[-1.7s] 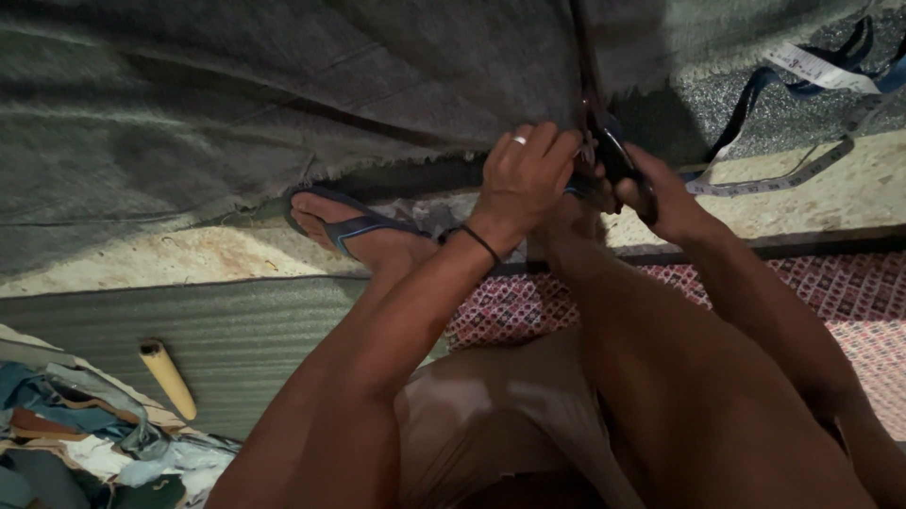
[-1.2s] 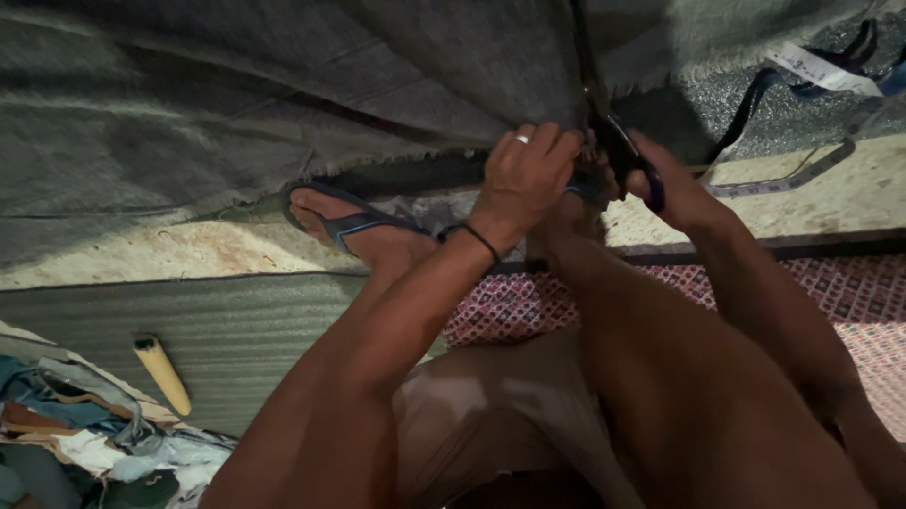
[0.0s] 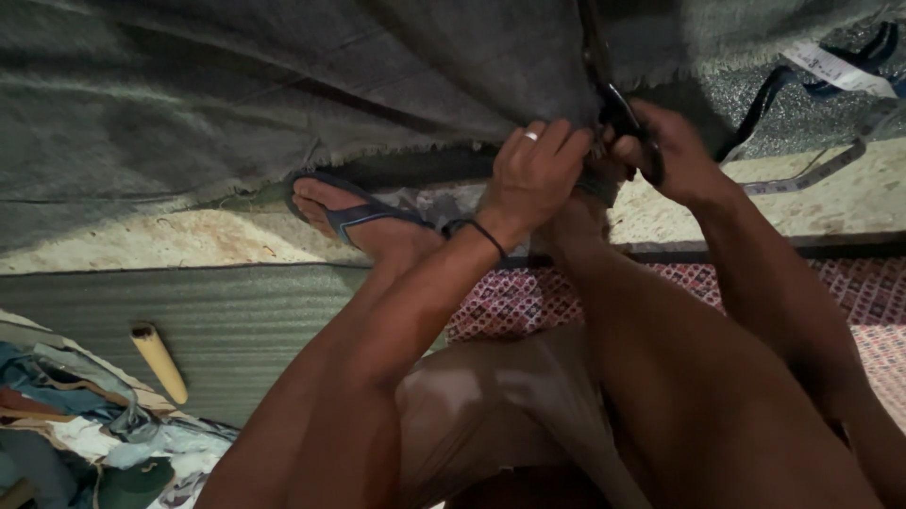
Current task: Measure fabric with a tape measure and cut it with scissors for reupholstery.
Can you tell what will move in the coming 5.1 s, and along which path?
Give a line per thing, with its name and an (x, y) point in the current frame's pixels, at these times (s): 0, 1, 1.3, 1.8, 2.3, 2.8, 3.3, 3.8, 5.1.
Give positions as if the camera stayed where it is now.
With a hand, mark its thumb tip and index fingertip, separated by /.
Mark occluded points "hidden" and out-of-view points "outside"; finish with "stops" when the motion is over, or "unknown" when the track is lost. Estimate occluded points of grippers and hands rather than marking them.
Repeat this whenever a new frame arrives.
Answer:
large tailor's scissors: (606, 82) (638, 112) (739, 131) (737, 73) stops
gray fabric sheet: (382, 82) (388, 81) (381, 74) (370, 72) (351, 75) (359, 68) (374, 61) (362, 64) (369, 12)
left hand: (574, 147)/(583, 136) (561, 149)/(560, 146) (510, 147)/(509, 134) (516, 170)/(520, 150) (531, 177)/(536, 157) (526, 176)/(532, 157) (519, 184)/(526, 167) (514, 185)/(525, 166) (436, 130)/(437, 117)
right hand: (622, 148)/(612, 137) (668, 189)/(641, 155) (687, 197)/(727, 178) (635, 136)/(642, 129) outside (761, 31)/(744, 49) (577, 53)/(572, 36) (642, 105)/(674, 81) outside/(593, 1)

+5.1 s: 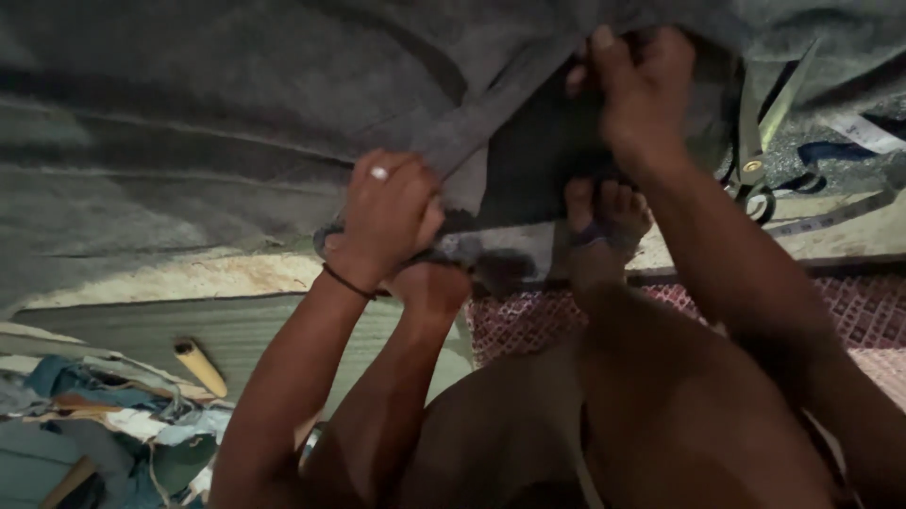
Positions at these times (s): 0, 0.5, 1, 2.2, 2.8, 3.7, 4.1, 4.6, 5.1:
gray fabric sheet: (361, 92) (338, 97) (335, 95) (345, 91) (347, 75) (342, 69) (345, 74) (340, 75) (337, 69)
left hand: (435, 195)/(434, 186) (553, 69)/(530, 45) (548, 17)/(536, 25) (542, 70)/(516, 28) (509, 95)/(518, 69) (568, 23)/(539, 36) outside outside (539, 43)/(526, 26)
right hand: (607, 31)/(594, 53) (578, 47)/(592, 84) (573, 46)/(570, 47) (654, 33)/(687, 18) (585, 61)/(585, 54) (570, 76)/(578, 53) (568, 62)/(545, 73) (577, 32)/(589, 26) (574, 48)/outside

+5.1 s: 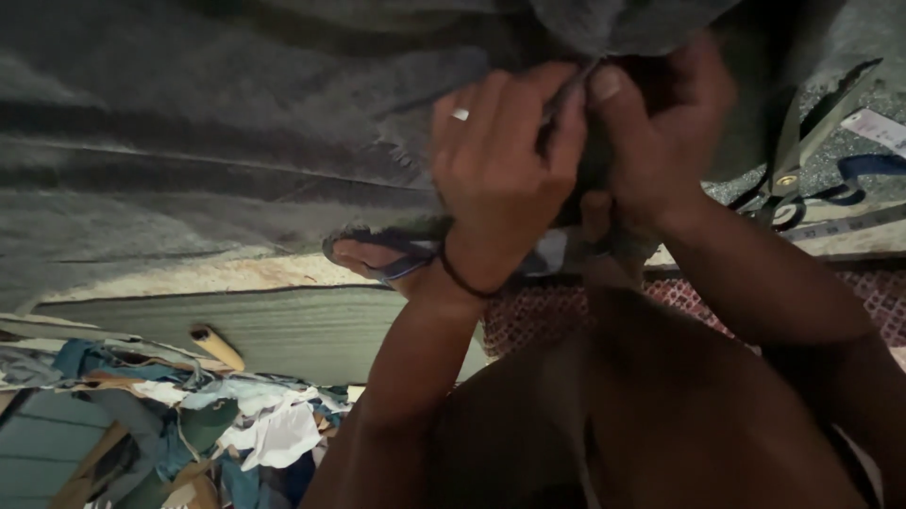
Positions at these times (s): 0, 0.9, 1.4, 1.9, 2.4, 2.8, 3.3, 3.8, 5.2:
gray fabric sheet: (340, 113) (331, 118) (327, 114) (347, 114) (325, 112) (327, 114) (324, 116) (325, 118) (313, 130)
left hand: (575, 89)/(563, 73) (593, 80)/(561, 88) (552, 10)/(512, 33) (606, 40)/(570, 61) outside/(534, 43) (574, 6)/(548, 43) (581, 12)/(547, 57) (586, 10)/(552, 48) (574, 68)/(545, 86)
right hand: (611, 87)/(628, 26) (625, 98)/(621, 62) (626, 121)/(620, 101) (626, 115)/(612, 76) (616, 89)/(618, 93) (599, 90)/(620, 67) (602, 96)/(633, 62) (618, 79)/(631, 79) (592, 82)/(605, 75)

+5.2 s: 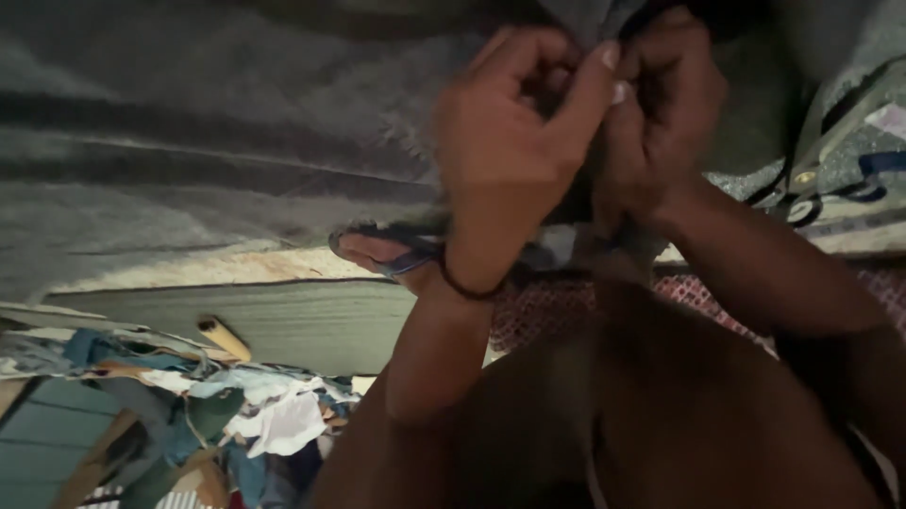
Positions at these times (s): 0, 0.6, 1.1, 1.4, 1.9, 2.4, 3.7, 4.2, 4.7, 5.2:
gray fabric sheet: (333, 113) (352, 110) (340, 109) (336, 115) (342, 129) (330, 144) (68, 66) outside outside outside
left hand: (608, 57)/(576, 76) outside/(566, 32) (600, 35)/(570, 50) (589, 31)/(555, 42) (599, 29)/(571, 39) (573, 13)/(556, 11) (559, 121)/(571, 69) (552, 77)/(546, 9) outside unknown
right hand: (621, 74)/(634, 67) (629, 66)/(625, 69) (617, 88)/(624, 77) (594, 93)/(607, 89) (598, 96)/(604, 76) (611, 98)/(619, 82) (758, 76)/(734, 82) (600, 11)/outside (556, 167)/(566, 135) (584, 136)/(602, 118)

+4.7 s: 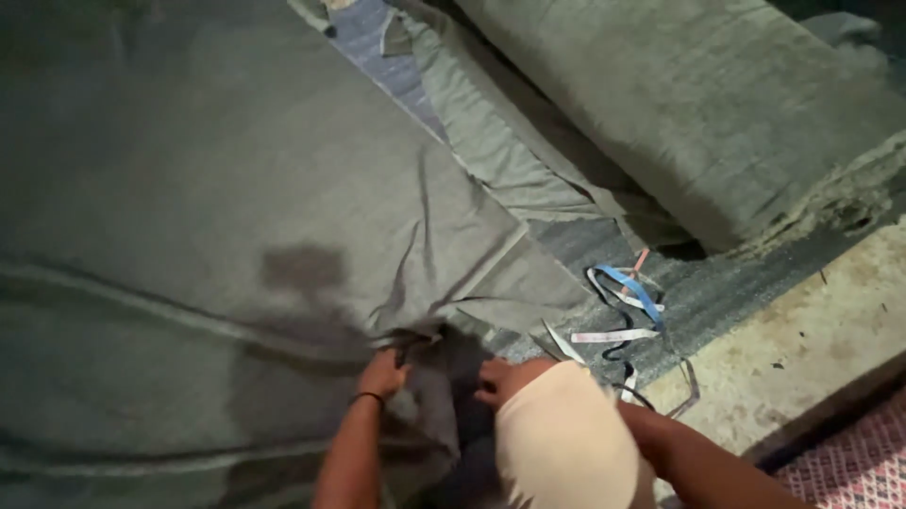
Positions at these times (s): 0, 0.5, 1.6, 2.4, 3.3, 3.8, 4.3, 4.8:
gray fabric sheet: (255, 297) (333, 282) (301, 429) (315, 371) (290, 419) (302, 425) (305, 411) (308, 411)
left hand: (405, 359)/(393, 345) (287, 275)/(271, 255) (446, 369)/(429, 349) (449, 354)/(446, 360) (391, 342)/(388, 352) (425, 341)/(408, 344) (411, 309)/(404, 321) (425, 322)/(412, 337)
right hand: (477, 400)/(474, 387) (484, 385)/(489, 378) (482, 343)/(485, 346) (461, 356)/(467, 353) (455, 377)/(466, 372) (449, 377)/(459, 372) (440, 361)/(449, 351) (436, 354)/(446, 347)

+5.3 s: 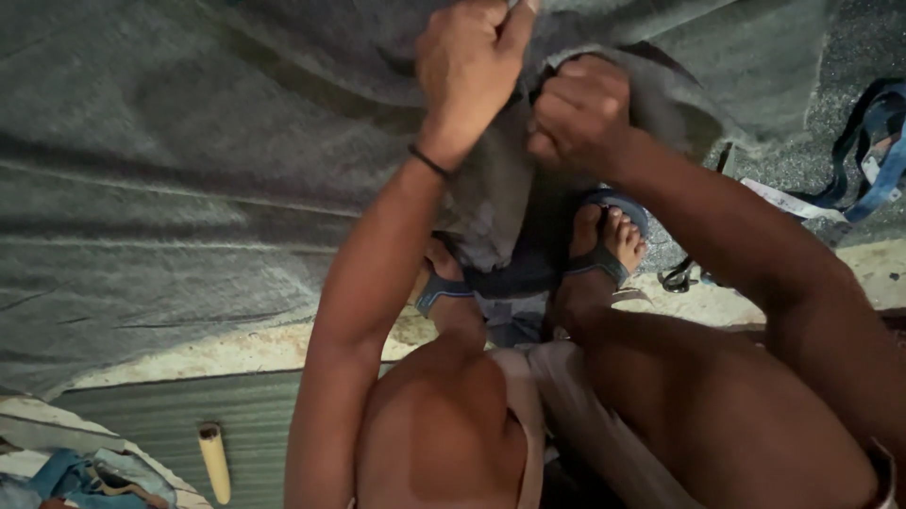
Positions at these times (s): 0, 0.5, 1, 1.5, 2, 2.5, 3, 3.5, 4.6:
gray fabric sheet: (319, 148) (317, 139) (317, 139) (314, 143) (309, 145) (307, 143) (290, 153) (283, 157) (257, 166)
left hand: (535, 5)/(498, 54) (546, 73)/(525, 84) (533, 46)/(503, 68) outside/(491, 23) outside/(462, 3) (513, 41)/(480, 72) (481, 6)/(460, 23) (503, 25)/(484, 45) unknown
right hand: (533, 126)/(555, 121) (534, 113)/(551, 113) (534, 142)/(566, 136) (521, 153)/(545, 139) (515, 166)/(542, 154) (514, 159)/(545, 151) (517, 133)/(522, 138) (520, 149)/(524, 154) (508, 173)/(514, 170)

